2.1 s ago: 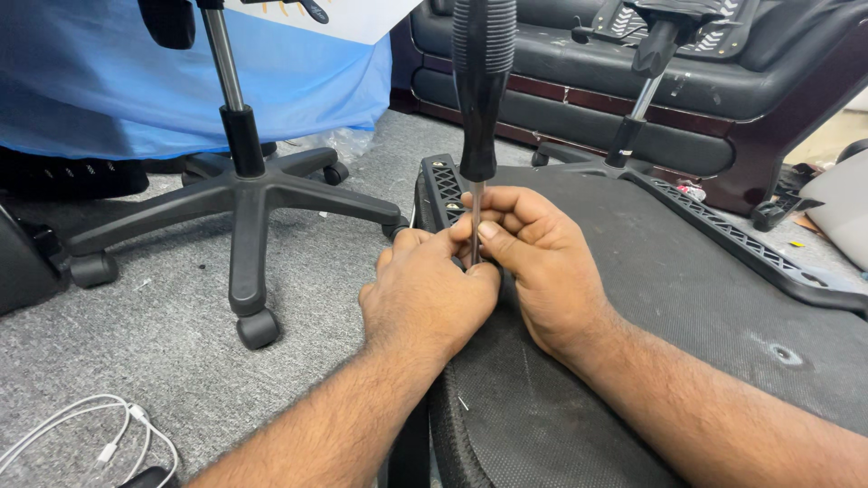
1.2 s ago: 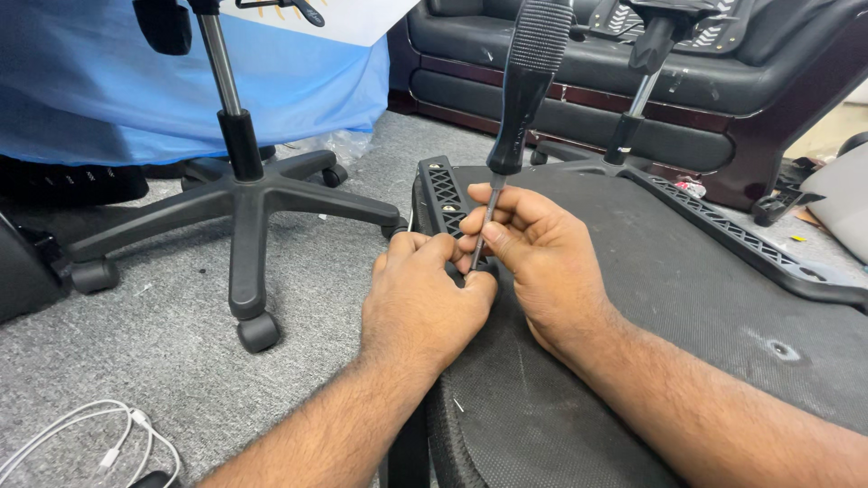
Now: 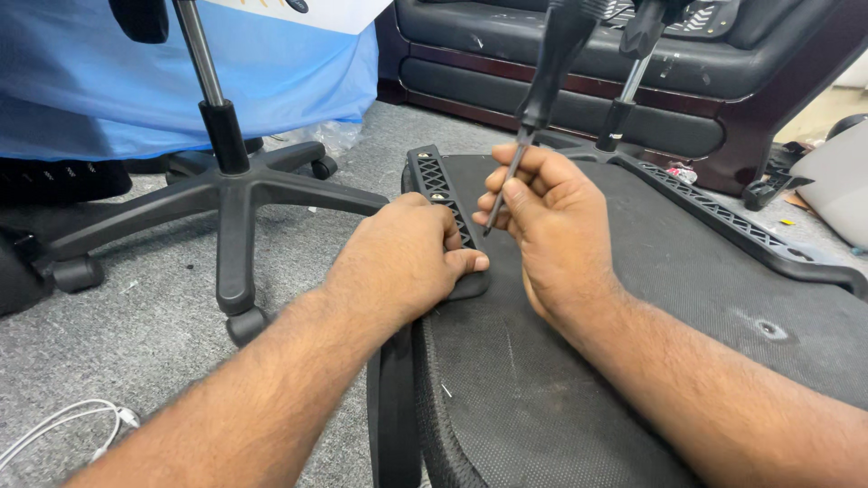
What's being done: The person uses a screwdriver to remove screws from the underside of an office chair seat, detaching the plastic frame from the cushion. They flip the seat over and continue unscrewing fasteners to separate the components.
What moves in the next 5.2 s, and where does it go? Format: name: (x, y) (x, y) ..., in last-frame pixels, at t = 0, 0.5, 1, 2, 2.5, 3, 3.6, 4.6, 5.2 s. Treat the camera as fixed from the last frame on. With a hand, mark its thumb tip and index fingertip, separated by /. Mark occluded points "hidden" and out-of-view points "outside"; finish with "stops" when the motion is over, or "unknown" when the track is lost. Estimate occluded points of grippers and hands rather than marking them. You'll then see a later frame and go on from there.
black-handled screwdriver: (540, 103) (546, 117) (543, 120) (518, 142) (520, 153) (524, 156) (511, 172) (532, 170) (399, 167)
black plastic armrest frame: (420, 291) (419, 296) (418, 293) (427, 289) (431, 271) (435, 272) (414, 286) (402, 269) (348, 298)
small metal screw: hidden hidden (457, 270) hidden hidden (453, 261) hidden (492, 214) hidden
left hand: (480, 264)/(444, 257) (454, 261)/(428, 267) (450, 265)/(450, 260) (463, 257)/(432, 249) (455, 266)/(437, 267) (458, 235)/(436, 237) (476, 215)/(480, 217) (449, 280)/(388, 233) (370, 283)/(324, 240)
right hand: (505, 183)/(491, 158) (511, 194)/(500, 172) (510, 196)/(499, 176) (500, 215)/(492, 197) (505, 222)/(495, 206) (509, 222)/(499, 211) (496, 199)/(487, 225) (511, 193)/(493, 215) (384, 204)/(377, 219)

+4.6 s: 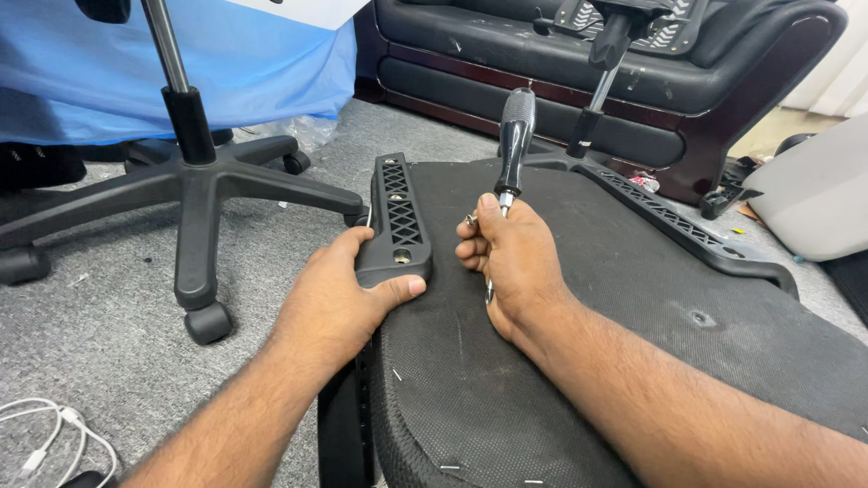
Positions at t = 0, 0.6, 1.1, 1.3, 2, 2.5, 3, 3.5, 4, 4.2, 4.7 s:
black-handled screwdriver: (510, 176) (379, 168) (281, 161) (278, 166) (347, 160) (409, 171) (411, 177) (423, 178) (496, 193) (600, 193) (764, 216)
black plastic armrest frame: (380, 271) (323, 300) (285, 305) (292, 308) (265, 259) (268, 235) (242, 245) (237, 241) (231, 238) stops
black chair seat cushion: (583, 319) (583, 319) (583, 319) (583, 319) (583, 319) (583, 319) (583, 319) (583, 319) (557, 305) (554, 315) (520, 320)
small metal screw: (471, 218) hidden hidden hidden (327, 223) (378, 219) (379, 221) (392, 222) (464, 228) (565, 225) (722, 255)
left hand: (427, 283)/(365, 235) (346, 284)/(300, 240) (313, 375)/(232, 360) (334, 424)/(252, 411) (259, 352)/(244, 334) (204, 304)/(165, 294) (209, 345)/(155, 348) (260, 320)/(243, 322) (427, 286)/(405, 297) (414, 289)/(431, 316) (340, 294)/(345, 303)
right hand: (489, 198)/(471, 220) (363, 205)/(355, 220) (280, 207)/(306, 219) (277, 211)/(305, 215) (327, 200)/(324, 213) (390, 196)/(373, 207) (392, 199)/(375, 214) (407, 197)/(386, 214) (482, 212)/(468, 223) (578, 213)/(569, 223) (748, 236)/(715, 248)

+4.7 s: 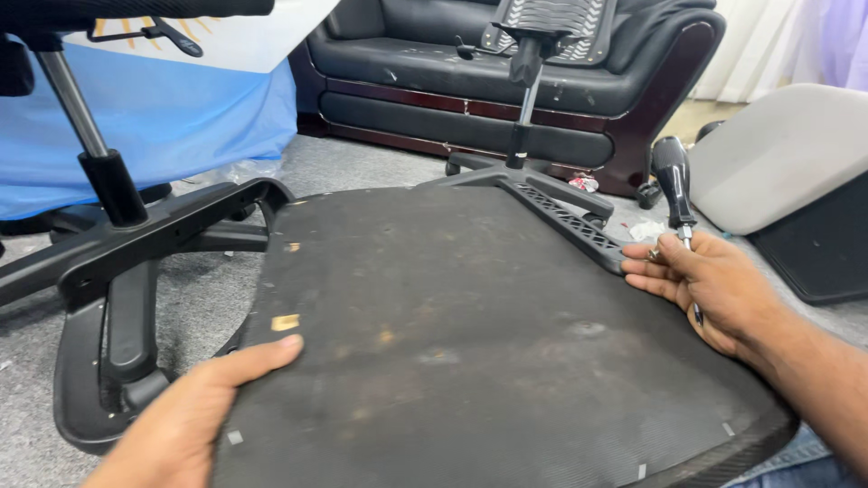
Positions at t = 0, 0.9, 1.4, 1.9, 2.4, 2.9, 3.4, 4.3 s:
black-handled screwdriver: (681, 214) (690, 238) (725, 222) (765, 262) (773, 296) (775, 312) (734, 184) (610, 184)
black chair seat cushion: (475, 346) (448, 345) (608, 411) (608, 411) (608, 411) (608, 411) (509, 325) (423, 291)
small metal screw: (652, 253) (658, 275) hidden hidden hidden (766, 339) hidden hidden
left hand: (287, 350)/(298, 356) (412, 324)/(407, 262) (703, 245)/(699, 246) (747, 269)/(748, 281) (758, 315)/(753, 319) (757, 295)/(734, 294) (558, 215)/(540, 216) (566, 176)/(557, 206)
right hand: (670, 234)/(646, 248) (673, 263)/(645, 277) (708, 249)/(701, 258) (759, 282)/(760, 283) (778, 330)/(779, 324) (781, 342)/(783, 337) (740, 198)/(725, 219) (594, 203)/(580, 226)

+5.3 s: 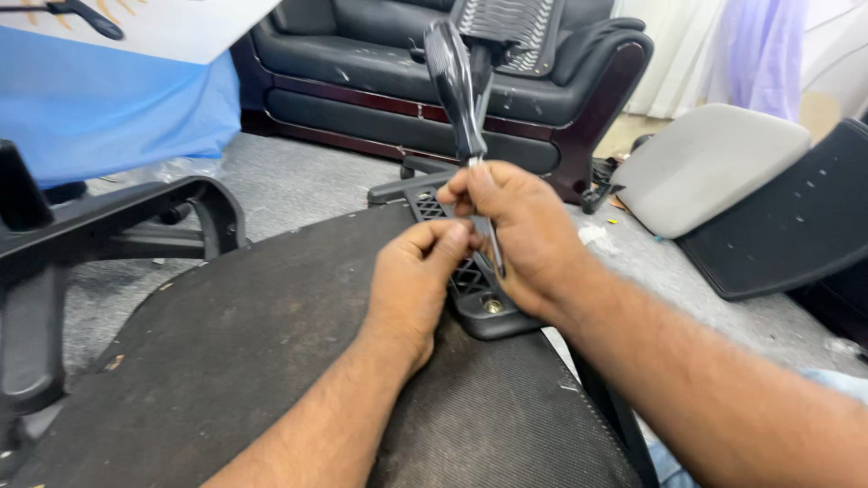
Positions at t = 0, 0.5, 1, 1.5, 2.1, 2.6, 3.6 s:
black-handled screwdriver: (469, 142) (447, 174) (443, 165) (460, 167) (461, 175) (456, 174) (467, 175)
left hand: (460, 230)/(472, 233) (476, 264)/(472, 261) (471, 246)/(471, 243) (483, 256)/(481, 260) (486, 263)/(483, 263) (492, 267)/(476, 275) (502, 267)/(477, 276)
right hand: (481, 166)/(459, 188) (454, 213)/(434, 225) (458, 201)/(432, 216) (470, 204)/(440, 223) (475, 214)/(447, 227) (439, 147)/(456, 47) (453, 94)/(443, 35)

